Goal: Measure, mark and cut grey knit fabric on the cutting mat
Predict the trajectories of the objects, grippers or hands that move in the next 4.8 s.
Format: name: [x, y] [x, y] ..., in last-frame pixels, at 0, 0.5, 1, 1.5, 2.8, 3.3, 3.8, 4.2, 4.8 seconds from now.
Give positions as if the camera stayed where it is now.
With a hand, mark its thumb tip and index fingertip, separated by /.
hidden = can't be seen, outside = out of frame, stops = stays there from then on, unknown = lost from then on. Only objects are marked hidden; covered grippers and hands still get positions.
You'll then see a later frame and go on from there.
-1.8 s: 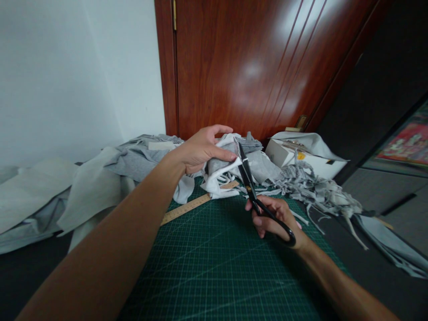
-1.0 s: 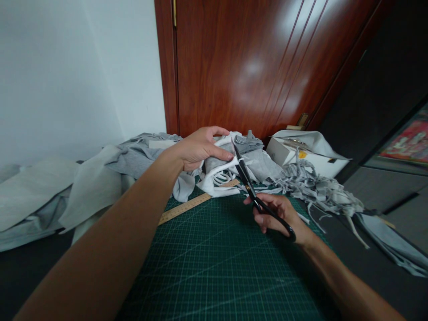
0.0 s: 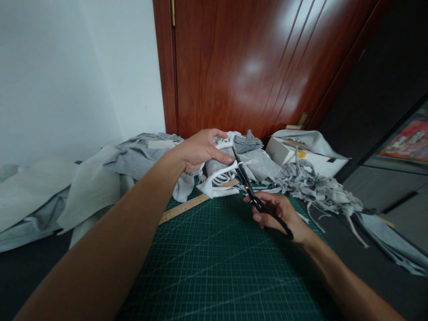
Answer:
small grey knit fabric piece: [218, 167] [227, 173] [229, 172] [229, 172] [227, 174] [226, 165] [225, 162] stops
left hand: [236, 164]/[232, 139] [247, 178]/[240, 137] [251, 179]/[244, 138] [248, 177]/[244, 141] [247, 174]/[244, 148] [238, 150]/[236, 149] [239, 136]/[237, 151] [237, 133]/[231, 150] [239, 140]/[235, 150]

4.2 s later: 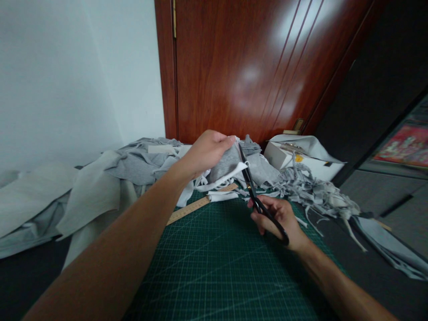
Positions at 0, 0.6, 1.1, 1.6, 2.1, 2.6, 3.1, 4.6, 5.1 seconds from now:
left hand: [236, 139]/[230, 156] [237, 146]/[234, 156] [237, 161]/[234, 162] [237, 165]/[231, 166] [235, 158]/[233, 155] [235, 147]/[234, 153] [235, 143]/[228, 158] [231, 150]/[229, 147] [231, 142]/[227, 155]

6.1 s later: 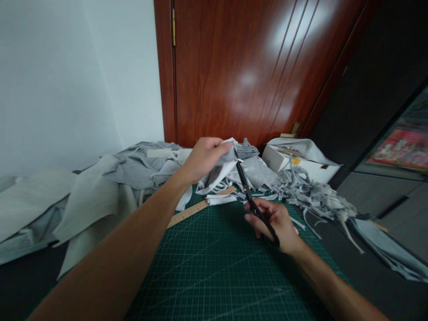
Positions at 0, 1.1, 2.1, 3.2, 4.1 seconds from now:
small grey knit fabric piece: [220, 167] [218, 176] [217, 175] [218, 177] [218, 172]
left hand: [232, 147]/[228, 157] [236, 161]/[234, 164] [237, 161]/[234, 163] [236, 162]/[229, 155] [229, 151]/[227, 161]

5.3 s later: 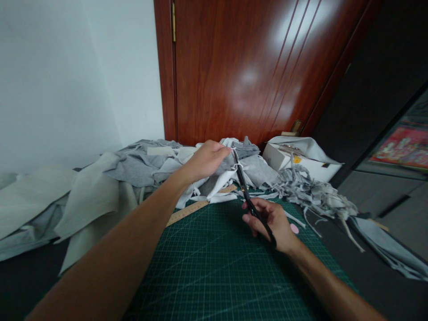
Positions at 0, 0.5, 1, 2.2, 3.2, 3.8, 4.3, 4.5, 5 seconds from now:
black fabric scissors: [245, 193] [246, 194] [247, 194] [246, 194] [246, 194] [262, 184] [272, 179] [278, 177] [277, 179]
small grey knit fabric piece: [217, 176] [217, 177] [216, 178] [217, 182] [217, 183] [227, 198] [238, 203] [246, 208] [252, 217]
left hand: [232, 151]/[223, 162] [233, 151]/[223, 162] [232, 150]/[225, 162] [236, 159]/[227, 170] [238, 166]/[229, 177] [242, 172]/[231, 183] [253, 188]/[249, 183] [246, 204]/[247, 192] [236, 218]/[251, 210]
right hand: [240, 219]/[243, 211] [241, 216]/[244, 212] [240, 217]/[245, 213] [238, 216]/[243, 213] [237, 216]/[242, 213] [252, 196]/[252, 197] [255, 197]/[263, 189] [263, 193]/[267, 187] [265, 192]/[268, 189]

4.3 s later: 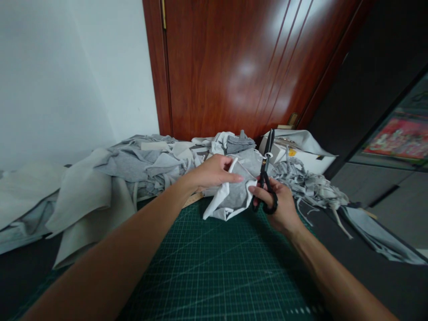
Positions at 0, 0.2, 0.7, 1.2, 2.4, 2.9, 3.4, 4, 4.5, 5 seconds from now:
black fabric scissors: [264, 171] [269, 169] [269, 171] [269, 173] [255, 162] [259, 174] [250, 176] [252, 179] [251, 177] [247, 181]
small grey knit fabric piece: [231, 195] [238, 200] [244, 208] [247, 209] [251, 209] [233, 185] [233, 200] [234, 199] [236, 200] [234, 204]
left hand: [245, 181]/[242, 176] [238, 196]/[239, 184] [228, 210]/[243, 202] [239, 213]/[247, 193] [246, 201]/[256, 216] [239, 186]/[246, 187] unknown
right hand: [247, 189]/[255, 181] [255, 185]/[259, 180] [257, 184]/[260, 181] [257, 184]/[260, 182] [246, 184]/[251, 174] [238, 190]/[249, 182] [237, 200]/[244, 188] [239, 197]/[245, 187] [243, 196]/[246, 189] [241, 201]/[242, 191]

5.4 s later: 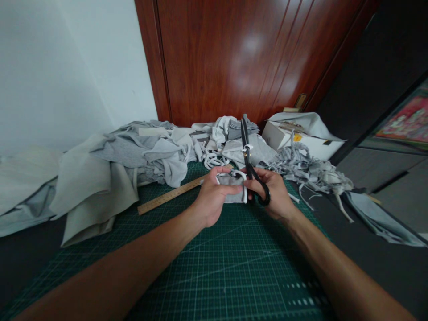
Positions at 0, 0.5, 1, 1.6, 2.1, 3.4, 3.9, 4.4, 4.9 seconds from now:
black fabric scissors: [247, 161] [250, 162] [245, 163] [247, 162] [253, 159] [241, 164] [239, 165] [245, 163] [234, 172]
small grey knit fabric piece: [233, 187] [234, 186] [231, 188] [229, 180] [232, 179] [224, 197] [224, 197] [217, 199] [215, 203]
left hand: [245, 188]/[232, 173] [236, 195]/[239, 184] [243, 187]/[232, 181] [240, 175]/[229, 170] [240, 175]/[238, 167] [235, 187]/[235, 179] [236, 176]/[232, 183] [236, 193]/[238, 192] [235, 194]/[232, 188]
right hand: [243, 184]/[241, 175] [242, 182]/[243, 175] [232, 188]/[238, 174] [234, 185]/[240, 173] [239, 182]/[245, 170] [233, 193]/[237, 178] [232, 193]/[236, 180] [236, 188]/[237, 176] [230, 201]/[234, 188]

